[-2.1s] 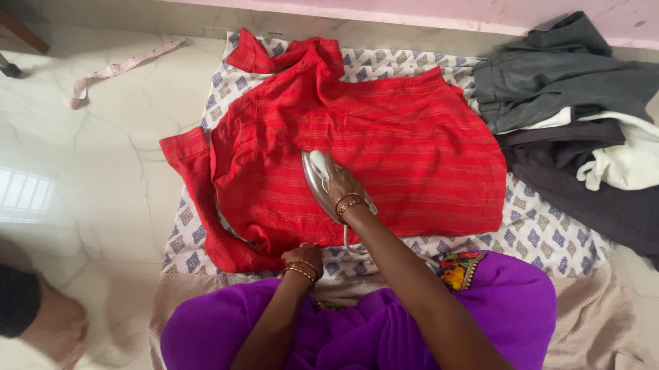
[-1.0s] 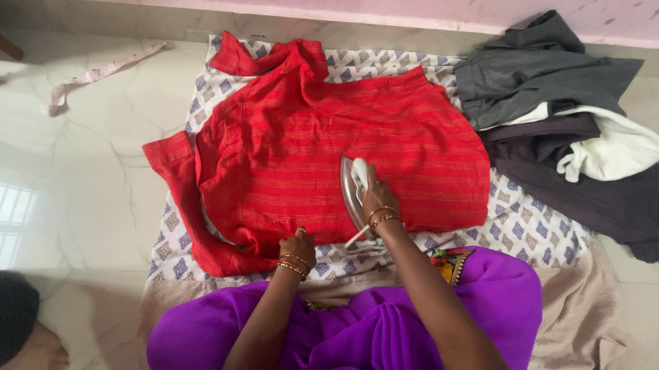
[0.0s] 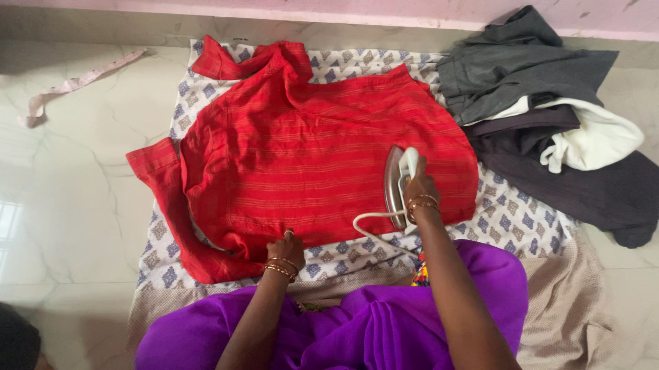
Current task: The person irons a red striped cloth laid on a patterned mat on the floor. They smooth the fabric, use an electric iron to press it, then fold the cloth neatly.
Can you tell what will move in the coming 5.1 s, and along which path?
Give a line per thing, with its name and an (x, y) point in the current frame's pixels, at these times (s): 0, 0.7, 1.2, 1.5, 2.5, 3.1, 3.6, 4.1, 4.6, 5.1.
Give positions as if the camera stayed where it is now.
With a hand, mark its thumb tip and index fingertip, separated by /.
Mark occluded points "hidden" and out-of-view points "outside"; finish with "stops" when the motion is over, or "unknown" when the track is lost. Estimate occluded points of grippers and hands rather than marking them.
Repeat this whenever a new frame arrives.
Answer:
red striped shirt: (304, 159) (303, 160) (301, 159) (303, 161) (304, 165) (304, 160) (307, 163) (306, 162) (312, 158) (316, 149)
electric iron with white handle: (403, 187) (438, 185) (461, 189) (473, 194) (559, 188) (542, 210) stops
left hand: (296, 254)/(293, 246) (297, 254)/(294, 246) (296, 252)/(293, 245) (293, 253)/(296, 246) (290, 253)/(292, 242) (289, 253)/(288, 236) (294, 248)/(290, 234) (285, 245)/(282, 230) (273, 230)/(274, 220) (254, 220)/(251, 222)
right hand: (407, 178)/(424, 156) (446, 174)/(463, 155) (468, 178)/(490, 159) (484, 187)/(503, 183) (530, 209)/(557, 202) (508, 221)/(525, 217) (511, 234)/(540, 221) (522, 257)/(532, 263) (370, 228)/(362, 207) (411, 190)/(412, 185)

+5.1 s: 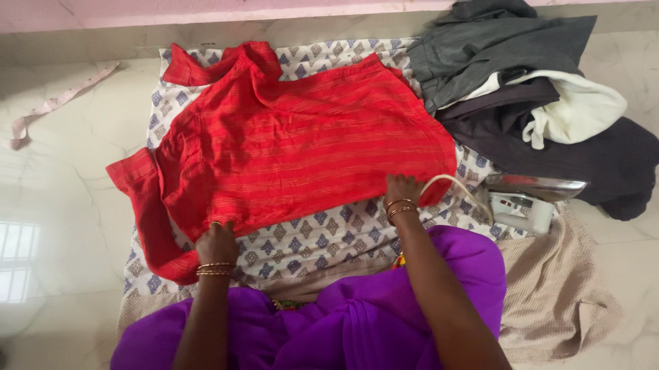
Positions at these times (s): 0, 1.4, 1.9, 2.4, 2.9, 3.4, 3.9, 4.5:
red striped shirt: (288, 152) (298, 187) (289, 184) (287, 195) (275, 191) (272, 191) (257, 180) (263, 189)
left hand: (230, 228)/(228, 230) (227, 297)/(224, 292) (177, 171)/(158, 166) (177, 166)/(166, 172) (167, 139)/(154, 127) (178, 120)/(175, 122) (216, 129)/(203, 108) (213, 152)/(192, 133)
right hand: (389, 186)/(390, 181) (404, 248)/(404, 243) (368, 223)/(376, 218) (361, 237)/(368, 232) (396, 126)/(399, 126) (390, 93)/(394, 96) (347, 89)/(362, 75) (361, 124)/(373, 99)

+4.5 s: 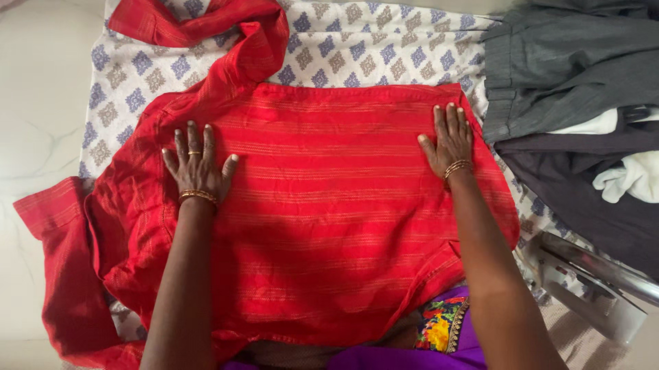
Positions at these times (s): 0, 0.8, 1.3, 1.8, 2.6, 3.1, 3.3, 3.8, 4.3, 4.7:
red striped shirt: (297, 208) (303, 210) (309, 206) (310, 206) (303, 207) (309, 198) stops
electric iron with white handle: (594, 283) (594, 283) (594, 283) (594, 283) (594, 283) (594, 283) (594, 283) (588, 249) outside (588, 214)
left hand: (236, 157)/(206, 127) (315, 178)/(300, 143) (162, 178)/(123, 164) (151, 182)/(127, 165) (286, 205)/(258, 182) (332, 244)/(306, 222) stops
right hand: (420, 137)/(440, 106) (339, 173)/(338, 138) (375, 141)/(387, 112) (375, 144)/(391, 115) (417, 171)/(437, 144) (571, 235)/(582, 228) (608, 276)/(649, 286) (565, 251)/(578, 251) outside (586, 196)/(640, 189)

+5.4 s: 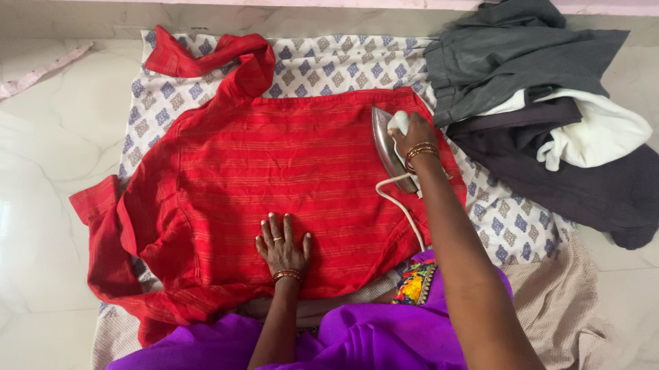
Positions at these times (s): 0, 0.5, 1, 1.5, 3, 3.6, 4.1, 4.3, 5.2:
electric iron with white handle: (397, 149) (394, 148) (402, 147) (412, 138) (412, 167) (371, 140) (366, 165) (358, 149) (338, 154)
right hand: (391, 132)/(410, 119) (407, 147)/(416, 117) (413, 146)/(427, 120) (420, 136)/(439, 111) (426, 172)/(441, 144) (389, 140)/(393, 111) (383, 162)/(385, 139) (374, 149)/(377, 125) (345, 152)/(357, 135)

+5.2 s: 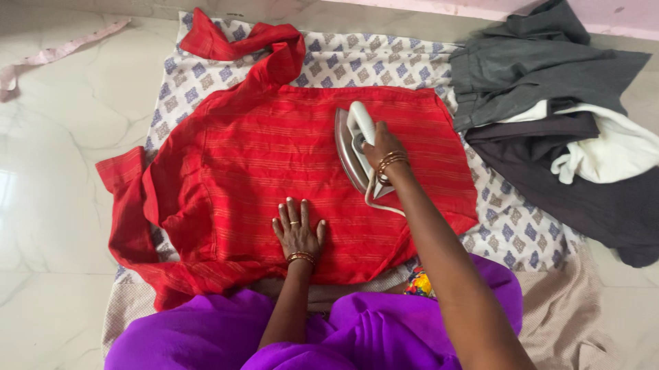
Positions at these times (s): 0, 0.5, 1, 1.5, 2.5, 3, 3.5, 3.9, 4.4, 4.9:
red striped shirt: (302, 181) (301, 180) (301, 182) (299, 183) (294, 188) (291, 189) stops
electric iron with white handle: (357, 147) (342, 132) (342, 150) (338, 144) (325, 149) (317, 163) (312, 158) (309, 160) (306, 157) (299, 148)
left hand: (322, 220)/(302, 199) (322, 220)/(302, 199) (323, 220)/(302, 200) (323, 223)/(302, 200) (304, 253)/(300, 232) (302, 256)/(299, 231) (302, 256)/(299, 234) (299, 261)/(299, 234) (299, 256)/(298, 233) (302, 254)/(298, 235)
right hand: (365, 146)/(378, 131) (351, 132)/(360, 118) (351, 148)/(360, 134) (348, 142)/(357, 126) (331, 142)/(338, 112) (323, 153)/(328, 123) (317, 149)/(322, 118) (314, 151)/(319, 121) (312, 150)/(315, 119) (305, 138)/(308, 107)

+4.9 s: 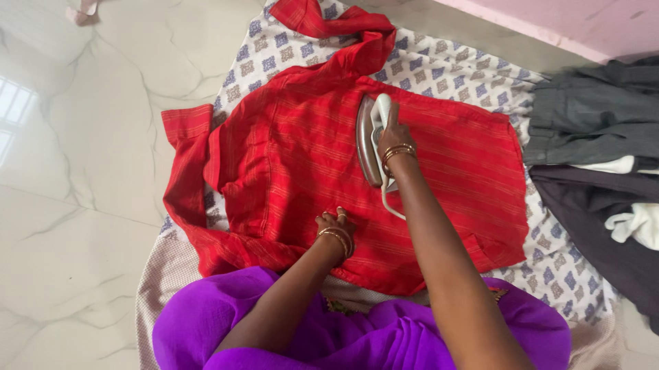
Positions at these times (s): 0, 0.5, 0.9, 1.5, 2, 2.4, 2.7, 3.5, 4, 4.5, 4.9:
red striped shirt: (350, 179) (347, 180) (351, 180) (346, 180) (346, 182) (343, 182) (345, 182) (342, 186) stops
electric iron with white handle: (375, 140) (367, 160) (364, 139) (357, 157) (354, 146) (347, 151) (347, 141) (337, 148) (332, 161) (329, 160) (320, 151)
left hand: (351, 244)/(348, 224) (348, 247)/(349, 224) (342, 256)/(347, 222) (349, 247)/(348, 225) (350, 246)/(348, 226) (347, 251)/(348, 226) (348, 250)/(350, 225) (314, 209)/(299, 200) stops
right hand: (383, 132)/(397, 102) (375, 154)/(390, 122) (373, 132)/(388, 99) (367, 148)/(378, 117) (363, 140)/(375, 108) (357, 143)/(366, 112) (356, 134)/(365, 104) (348, 141)/(354, 109) (341, 153)/(348, 120) (338, 152)/(344, 120) (330, 143)/(333, 111)

